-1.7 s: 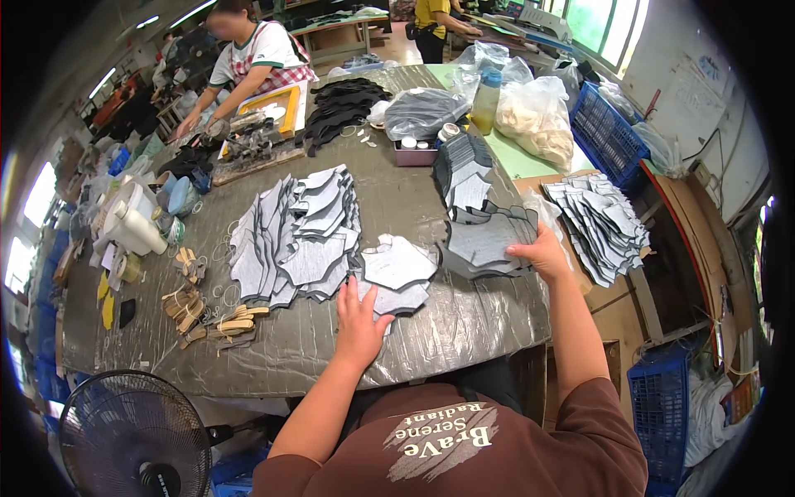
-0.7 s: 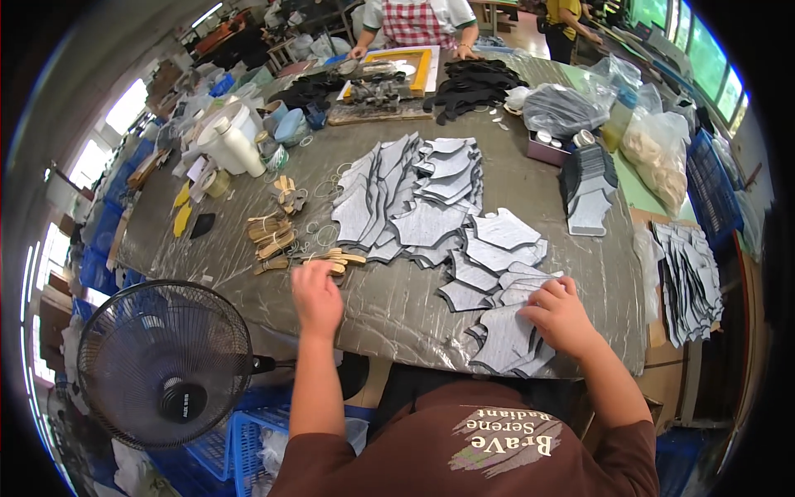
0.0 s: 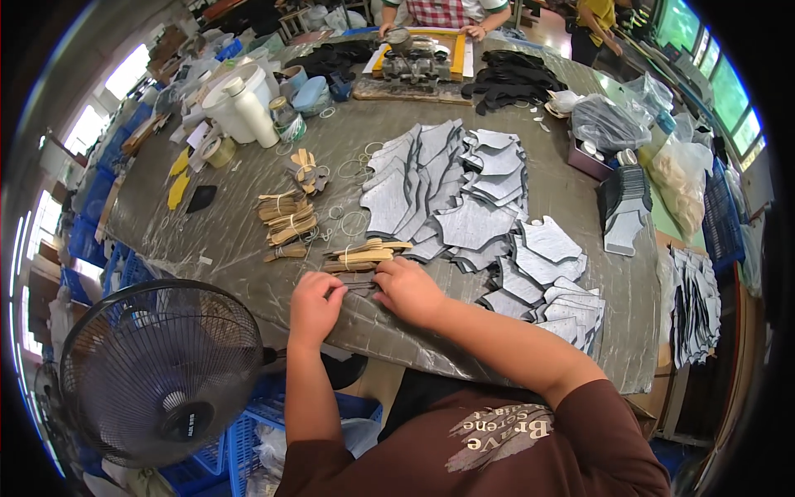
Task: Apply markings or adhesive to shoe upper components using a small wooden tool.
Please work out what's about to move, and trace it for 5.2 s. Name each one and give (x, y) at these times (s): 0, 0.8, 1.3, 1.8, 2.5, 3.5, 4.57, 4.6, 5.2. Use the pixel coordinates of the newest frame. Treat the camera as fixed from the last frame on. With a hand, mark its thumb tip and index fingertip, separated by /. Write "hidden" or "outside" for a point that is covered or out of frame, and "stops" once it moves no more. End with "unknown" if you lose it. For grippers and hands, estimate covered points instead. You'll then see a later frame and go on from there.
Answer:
bunch of grey adhesive strips: (356, 283) (350, 289) (357, 290) (361, 295) (368, 300) (369, 309) (387, 298) (390, 294) (443, 296)
left hand: (339, 287)/(333, 274) (352, 303)/(343, 285) (350, 308)/(341, 296) (354, 304)/(348, 296) (372, 305)/(365, 300) (375, 314)/(367, 299) (381, 310)/(376, 274) (378, 306)/(370, 273) (422, 271)/(424, 271)
right hand: (376, 300)/(378, 288) (369, 301)/(369, 287) (376, 287)/(380, 276) (379, 298)/(378, 289) (388, 307)/(393, 294) (394, 310)/(393, 299) (400, 304)/(396, 292) (400, 302)/(395, 290) (470, 302)/(465, 293)

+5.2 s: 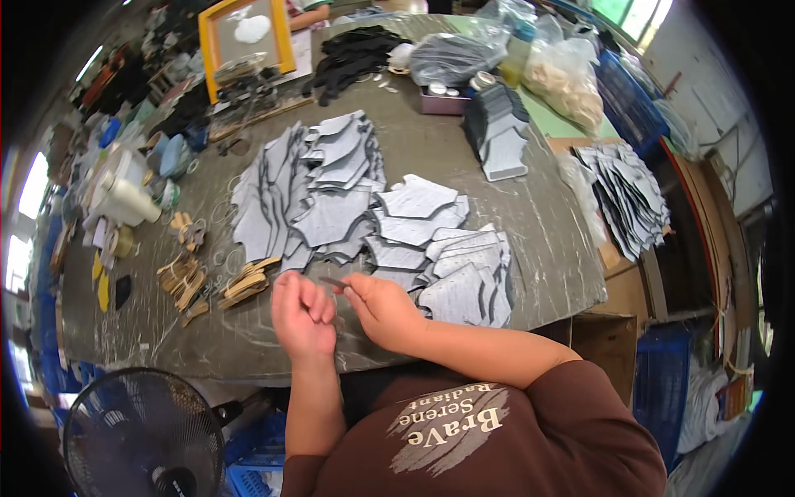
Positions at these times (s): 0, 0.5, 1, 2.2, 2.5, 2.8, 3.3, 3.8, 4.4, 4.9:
bunch of grey adhesive strips: (302, 302) (366, 313) (355, 317) (406, 319) (409, 316) (411, 312) (369, 314) (388, 308) (398, 306) (394, 317)
grey adhesive strip: (334, 285) (358, 300) (380, 313) (429, 341) (432, 339) (435, 334) (422, 298) (439, 294) (441, 290) (448, 289)
left hand: (293, 283)/(295, 282) (381, 295)/(376, 289) (354, 296)/(353, 288) (435, 321)/(436, 313) (436, 322)/(438, 312) (438, 317)/(440, 305) (395, 309)/(393, 311) (411, 304)/(410, 304) stops
right hand: (348, 294)/(344, 286) (454, 330)/(448, 323) (460, 333)/(458, 327) (447, 326)/(444, 328) (446, 327)/(445, 327) (448, 321)/(447, 322) (491, 288)/(495, 283) (464, 317)/(466, 303) (466, 316)/(466, 304) (468, 293)/(477, 272)

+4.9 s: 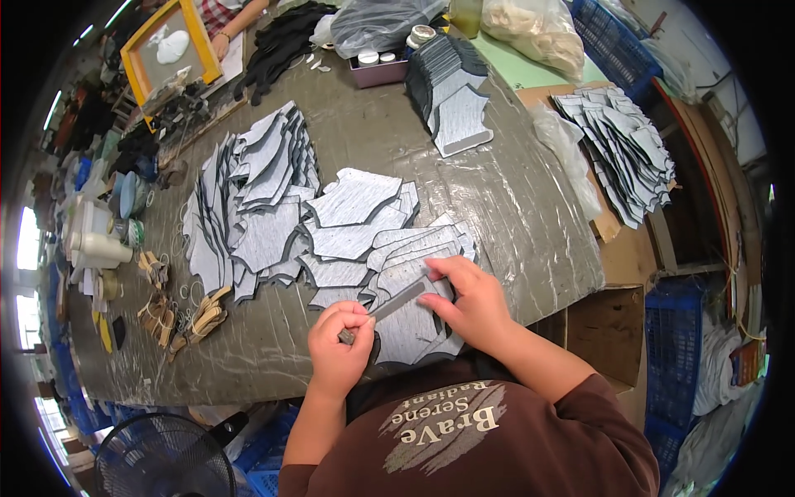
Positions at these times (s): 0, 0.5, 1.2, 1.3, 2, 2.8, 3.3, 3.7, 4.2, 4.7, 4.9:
bunch of grey adhesive strips: (347, 335) (363, 336) (359, 320) (356, 323) (379, 340) hidden hidden (334, 329) (342, 319) (358, 321) (352, 336)
grey adhesive strip: (400, 299) (404, 316) (428, 317) (482, 255) (503, 235) stops
grey fabric shoe piece: (407, 326) (408, 337) (421, 338) (472, 283) (508, 262) stops
grey adhesive strip: hidden hidden hidden hidden hidden (417, 361) (423, 353) (390, 307) (395, 302) (399, 299) (407, 310)
grey fabric shoe piece: hidden hidden hidden (409, 295) (409, 295) (409, 295) (409, 295) (409, 295) (409, 295) (409, 295) (411, 336)
left hand: (368, 321)/(361, 322) (394, 343)/(390, 322) (387, 317)/(383, 309) (382, 320)/(377, 309) (363, 327)/(386, 291) (395, 338)/(398, 327) (391, 344)/(396, 341) (359, 321)/(356, 319) (368, 313)/(366, 313) (371, 311)/(365, 313) (373, 321)/(368, 323)
right hand: (425, 300)/(432, 274) (436, 298)/(445, 292) (463, 306)/(473, 301) (516, 254)/(520, 250) (392, 345)/(393, 339) (408, 332)/(413, 337) (411, 322)/(411, 327) (455, 297)/(456, 291) (435, 321)/(427, 312) (435, 321)/(432, 308) (429, 311)/(435, 295)

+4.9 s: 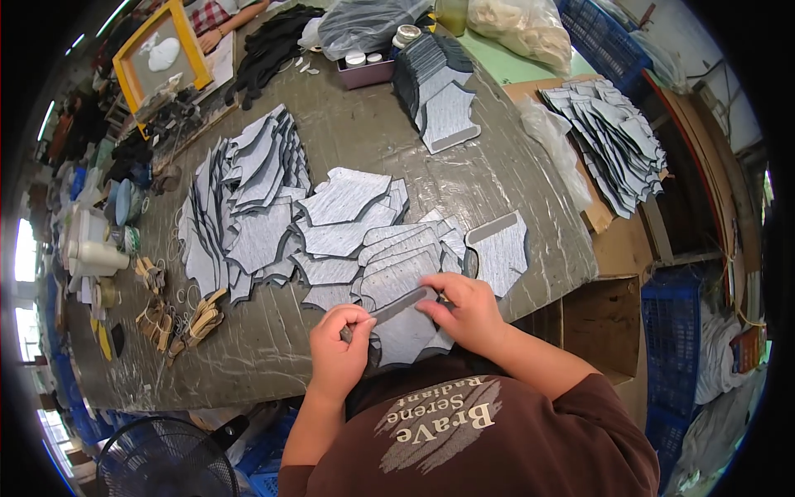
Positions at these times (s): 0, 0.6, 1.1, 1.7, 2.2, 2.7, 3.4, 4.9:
bunch of grey adhesive strips: (347, 333) (366, 339) (379, 328) (370, 335) (328, 303) (337, 291) (338, 309) (372, 334)
grey adhesive strip: (400, 306) (492, 233) (495, 228) (495, 228) (495, 228) (495, 228) (495, 228) hidden
grey fabric shoe piece: (404, 331) (496, 261) (509, 244) (509, 244) (509, 244) (509, 244) (509, 244) hidden
grey adhesive strip: hidden hidden hidden (410, 336) (386, 279) (396, 274) (400, 279) (490, 232)
grey fabric shoe piece: hidden (401, 298) (401, 298) (401, 298) (401, 298) (401, 298) (405, 306) (497, 259)
left hand: (367, 318)/(362, 320) (342, 303)/(364, 291) (395, 344)/(375, 275) (367, 293)/(377, 290) (351, 289)/(349, 292) (364, 282)/(361, 284) (363, 296)/(358, 296) (401, 374)/(356, 281)
right hand: (422, 306)/(428, 290) (513, 240)/(517, 227) (392, 335)/(391, 326) (401, 311)/(404, 318) (463, 258)/(469, 262) (426, 304)/(424, 291) (427, 292)/(432, 265) (384, 342)/(381, 336)

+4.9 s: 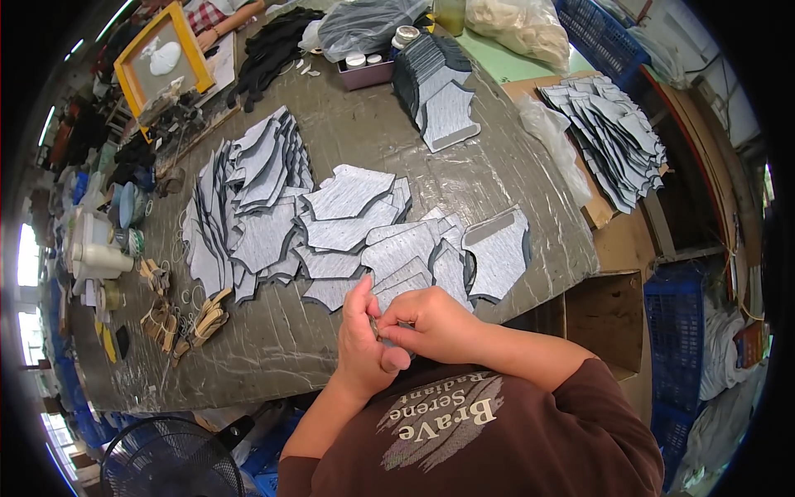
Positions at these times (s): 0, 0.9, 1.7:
bunch of grey adhesive strips: (376, 331) hidden (342, 312)
grey adhesive strip: hidden (396, 320) (396, 295)
left hand: (405, 369)/(359, 279) (388, 330)/(382, 321) (367, 308)/(364, 308)
right hand: (388, 338)/(385, 332) (411, 297)/(416, 302) (426, 316)/(423, 304)

